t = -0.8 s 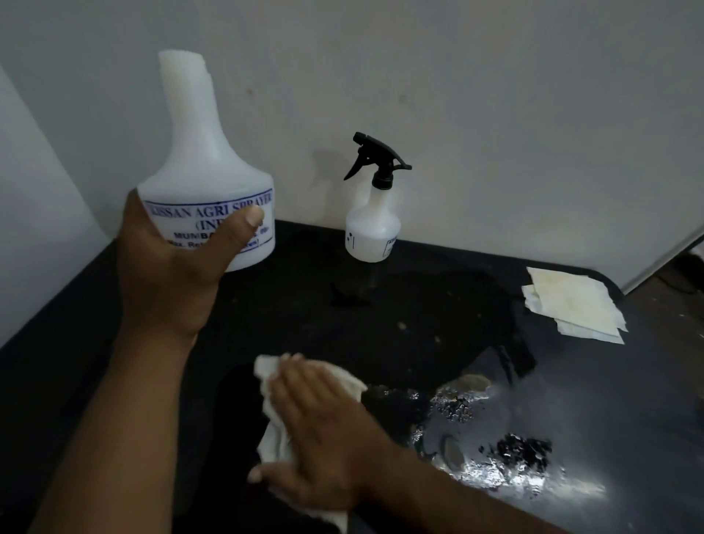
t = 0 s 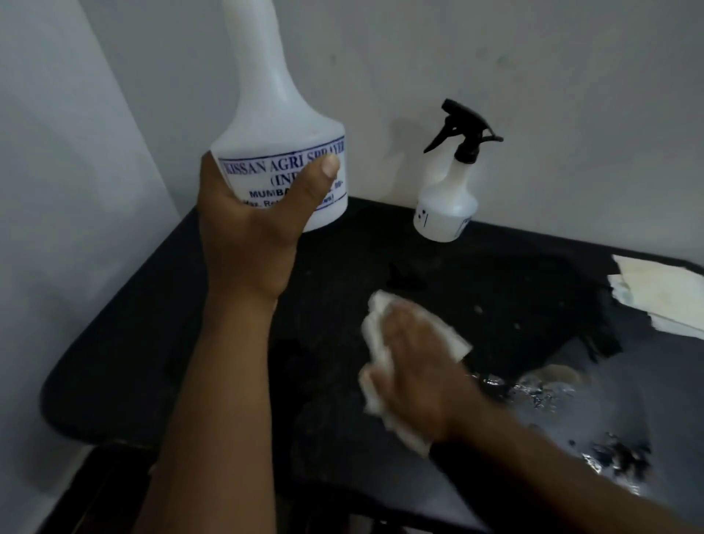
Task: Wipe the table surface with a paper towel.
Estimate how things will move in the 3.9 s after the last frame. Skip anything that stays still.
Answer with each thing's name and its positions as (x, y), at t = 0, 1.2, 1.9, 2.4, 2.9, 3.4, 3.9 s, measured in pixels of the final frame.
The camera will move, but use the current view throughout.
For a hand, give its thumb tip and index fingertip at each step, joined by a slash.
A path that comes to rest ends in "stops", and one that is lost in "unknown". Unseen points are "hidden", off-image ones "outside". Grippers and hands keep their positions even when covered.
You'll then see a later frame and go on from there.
white plastic bottle with blue label: (277, 132) (222, 131) (195, 121) (241, 129) (301, 144) (337, 191) (591, 224)
crumpled white paper towel: (405, 358) (358, 215) (479, 269) (315, 389) (316, 388) (364, 378) (638, 244)
left hand: (317, 155)/(267, 128) (259, 156)/(208, 131) (239, 142)/(197, 117) (278, 156)/(233, 120) (335, 181)/(292, 136) (368, 238)/(322, 183) (630, 301)/(575, 206)
right hand: (371, 364)/(387, 312) (323, 231)/(345, 210) (472, 291)/(474, 257) (317, 452)/(300, 367) (316, 444)/(321, 377) (382, 364)/(360, 367) (670, 223)/(588, 201)

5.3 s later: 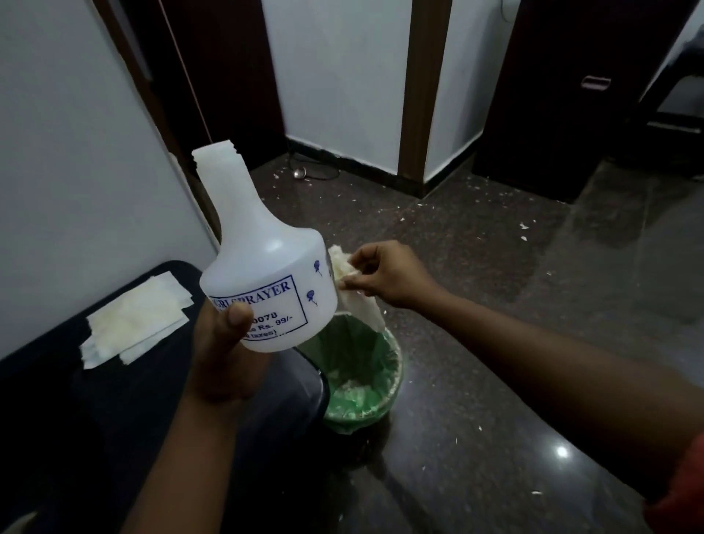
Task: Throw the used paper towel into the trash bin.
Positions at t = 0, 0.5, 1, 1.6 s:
white plastic bottle with blue label: hidden hidden (294, 276) (311, 295)
crumpled white paper towel: (352, 286) (344, 321) (337, 375) (337, 375)
right hand: (340, 286)/(345, 272) (341, 314)/(347, 310) (340, 227)/(334, 242) (309, 256)/(314, 245)

